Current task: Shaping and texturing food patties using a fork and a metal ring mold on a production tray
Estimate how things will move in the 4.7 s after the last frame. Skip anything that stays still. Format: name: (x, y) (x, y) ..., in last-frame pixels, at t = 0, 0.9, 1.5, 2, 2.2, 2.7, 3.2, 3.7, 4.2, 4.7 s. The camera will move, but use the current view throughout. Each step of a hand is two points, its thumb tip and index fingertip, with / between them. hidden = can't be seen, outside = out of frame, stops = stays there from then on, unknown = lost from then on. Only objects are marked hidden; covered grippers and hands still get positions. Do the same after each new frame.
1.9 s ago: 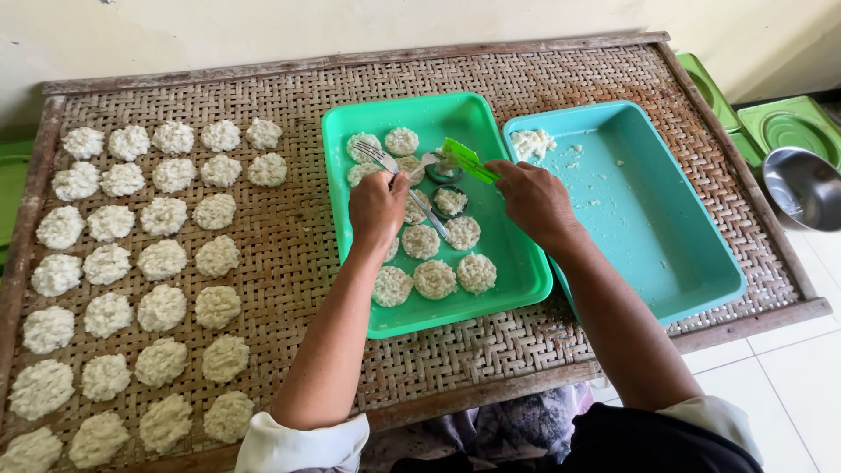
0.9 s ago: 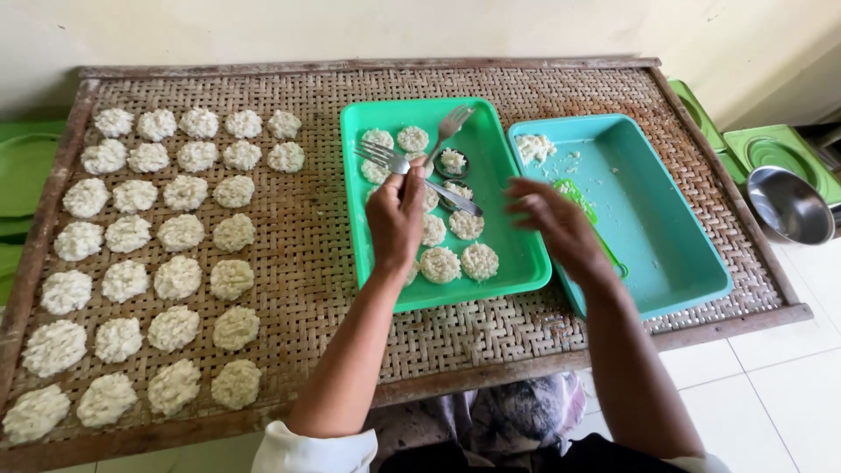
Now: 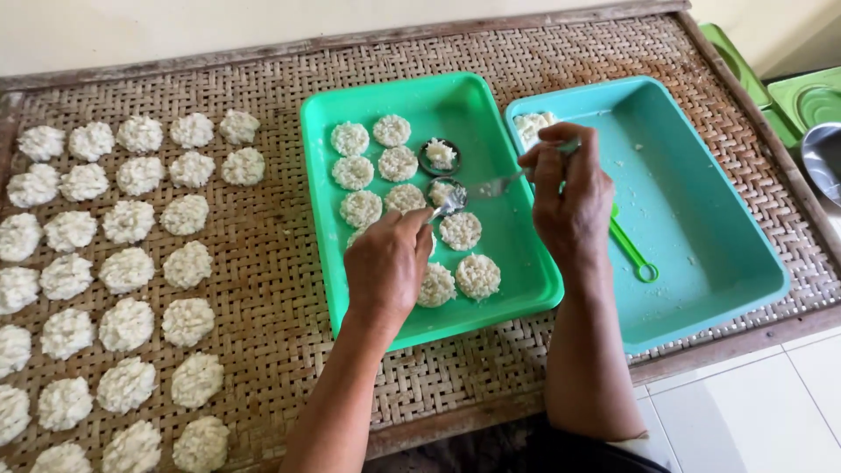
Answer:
metal fork: (523, 172) (501, 170) (499, 167) (488, 170) (489, 165) (499, 174) (483, 179) (484, 177) (490, 181) (509, 168)
metal fork: (431, 217) (408, 217) (407, 215) (401, 210) (392, 207) (394, 210) (397, 218) (403, 222) (413, 223) (410, 226)
left hand: (429, 233)/(428, 214) (404, 232)/(404, 217) (404, 231)/(403, 215) (394, 224)/(396, 210) (388, 222)/(387, 207) (391, 225)/(392, 209) (397, 229)/(396, 214) (402, 235)/(402, 220) (413, 238)/(413, 221) (404, 242)/(408, 228)
right hand: (548, 151)/(545, 137) (533, 153)/(521, 153) (531, 152)/(520, 152) (516, 158)/(507, 159) (519, 156)/(511, 157) (526, 156)/(516, 161) (517, 159)/(506, 163) (515, 162)/(508, 162) (522, 163)/(511, 166) (548, 154)/(534, 156)

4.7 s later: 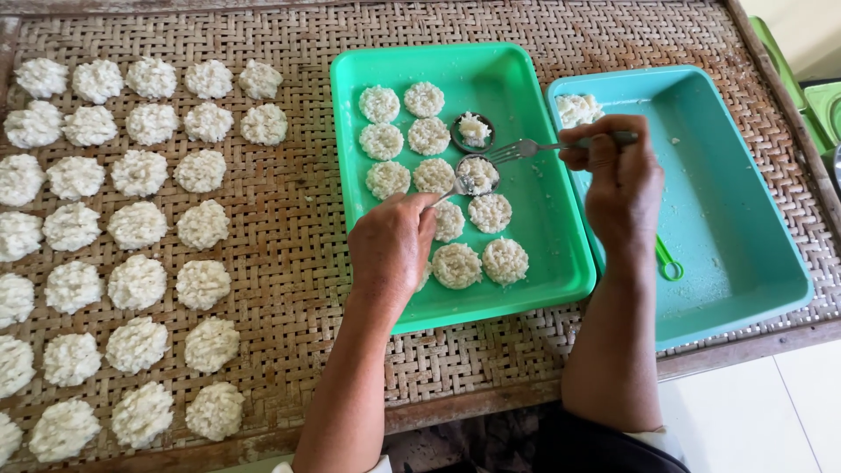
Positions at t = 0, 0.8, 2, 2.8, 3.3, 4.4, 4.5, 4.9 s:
metal fork: (557, 146) (539, 160) (535, 155) (547, 159) (553, 161) (555, 149) (540, 153) (558, 131)
metal fork: (439, 200) (434, 198) (426, 192) (421, 192) (443, 202) (432, 197) (434, 196) (419, 175)
left hand: (431, 216)/(436, 202) (427, 211)/(431, 197) (418, 199)/(423, 184) (420, 200)/(423, 184) (438, 216)/(442, 202) (429, 212)/(430, 197) (429, 212)/(431, 196) (415, 192)/(416, 174)
right hand: (603, 133)/(587, 134) (580, 137)/(565, 142) (571, 138)/(556, 142) (594, 139)/(578, 142) (595, 137)/(582, 142) (598, 132)/(581, 136) (575, 136)/(562, 143) (597, 131)/(588, 129)

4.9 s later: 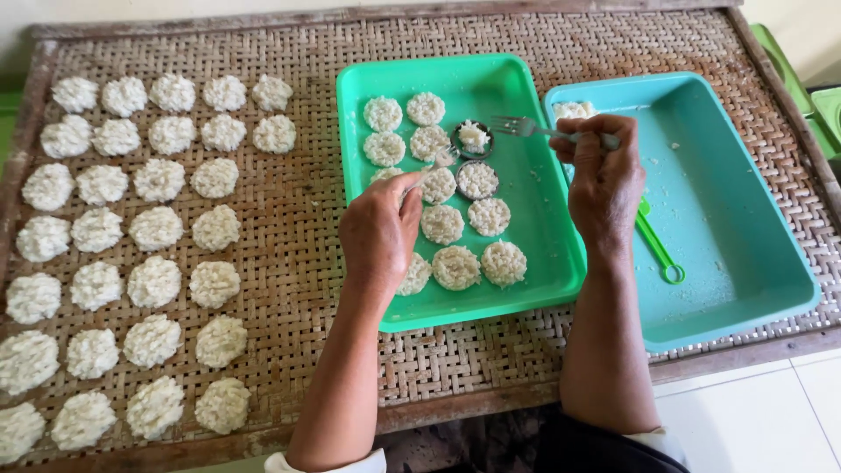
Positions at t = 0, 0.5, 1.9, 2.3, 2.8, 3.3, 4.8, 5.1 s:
metal fork: (552, 133) (725, 111) (658, 138) (536, 157) (561, 156) (550, 160) (528, 169) (541, 172)
metal fork: (420, 177) (448, 173) (439, 178) (430, 200) (439, 178) (435, 193) (422, 191) (425, 195)
left hand: (416, 193)/(417, 176) (437, 195)/(436, 173) (427, 199)/(432, 184) (443, 203)/(445, 192) (427, 192)/(431, 180) (428, 207)/(431, 192) (418, 205)/(419, 189) (420, 206)/(423, 191)
right hand: (589, 132)/(581, 130) (779, 105)/(787, 98) (731, 118)/(722, 119) (557, 146)/(546, 147) (605, 147)/(594, 141) (595, 149)/(585, 145) (565, 155)/(554, 161) (584, 159)/(572, 161)

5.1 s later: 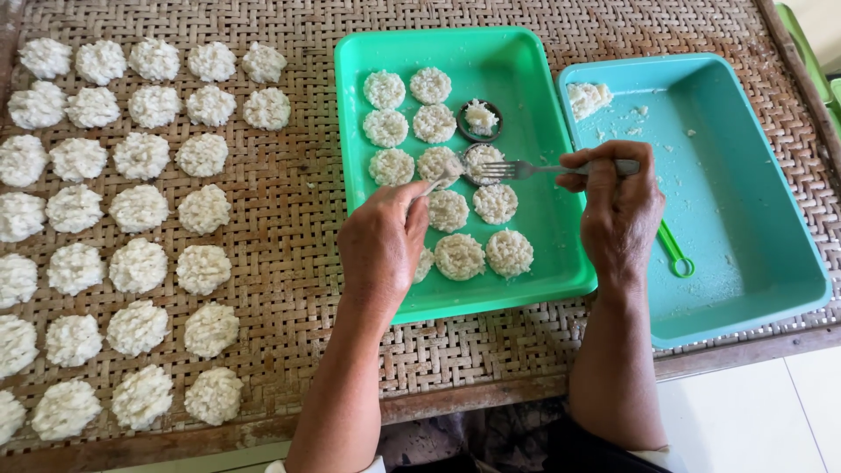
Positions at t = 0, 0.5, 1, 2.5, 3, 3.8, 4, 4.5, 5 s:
metal fork: (556, 168) (563, 158) (569, 136) (542, 101) (549, 122) (537, 121) (551, 118) (558, 116) (544, 104)
metal fork: (428, 189) (444, 195) (418, 180) (441, 139) (448, 144) (437, 146) (431, 145) (438, 138) (440, 132)
left hand: (423, 200)/(426, 184) (437, 211)/(441, 196) (415, 192)/(416, 174) (436, 153)/(438, 146) (443, 154)/(448, 147) (429, 156)/(437, 149) (428, 156)/(435, 148) (430, 150)/(438, 145) (431, 145)/(438, 141)
right hand: (603, 156)/(590, 158) (600, 147)/(588, 150) (613, 135)/(601, 133) (583, 85)/(571, 87) (582, 102)/(571, 102) (581, 101)/(568, 103) (600, 99)/(585, 99) (597, 95)/(584, 97) (574, 90)/(562, 92)

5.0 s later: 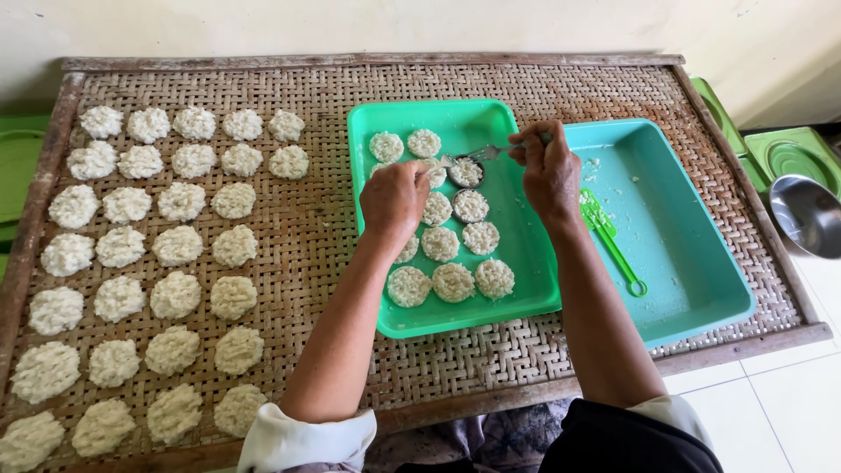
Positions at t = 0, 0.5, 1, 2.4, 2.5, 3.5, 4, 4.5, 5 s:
metal fork: (510, 147) (510, 152) (511, 157) (605, 150) (602, 146) (513, 154) (504, 157) (514, 162) (522, 150)
metal fork: (430, 169) (429, 168) (434, 176) (412, 175) (410, 175) (432, 171) (426, 169) (423, 169) (431, 165)
right hand: (531, 136)/(523, 138) (534, 138)/(524, 140) (536, 141)/(527, 143) (654, 153)/(647, 151) (656, 146)/(648, 145) (541, 143)/(532, 144) (536, 143)/(525, 145) (541, 151)/(532, 151) (550, 141)/(540, 138)

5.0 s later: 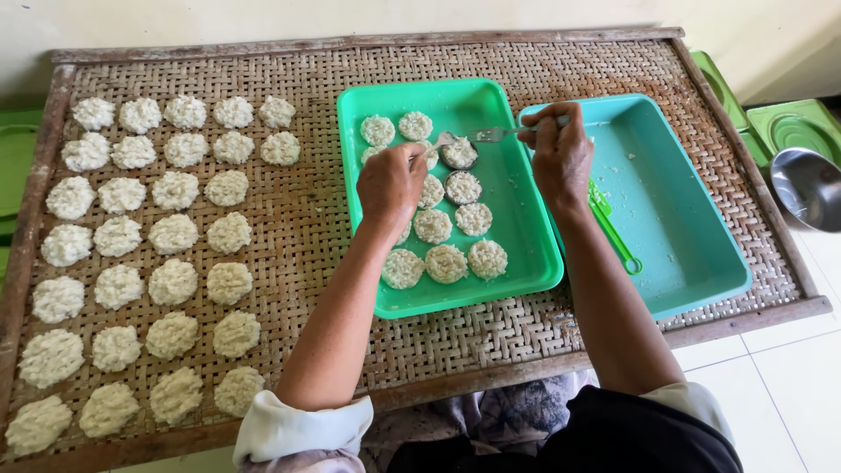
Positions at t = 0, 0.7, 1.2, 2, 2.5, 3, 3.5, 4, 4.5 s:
metal fork: (520, 130) (610, 139) (602, 149) (516, 172) (529, 196) (533, 202) (539, 201) stops
metal fork: (428, 148) (436, 156) (439, 157) (431, 189) (437, 217) (434, 217) (428, 210) (433, 226) (434, 228)
left hand: (421, 162)/(426, 155) (436, 164)/(438, 157) (434, 168)/(437, 162) (425, 200)/(429, 194) (428, 225)/(433, 219) (422, 231)/(430, 222) (415, 221)/(424, 213) (423, 235)/(428, 227) (424, 236)/(432, 228)
right hand: (549, 120)/(538, 117) (654, 132)/(647, 131) (646, 140)/(639, 139) (544, 158)/(538, 160) (566, 180)/(558, 179) (564, 189)/(555, 191) (577, 188)/(564, 190) (571, 192)/(559, 194) (570, 195)/(558, 200)

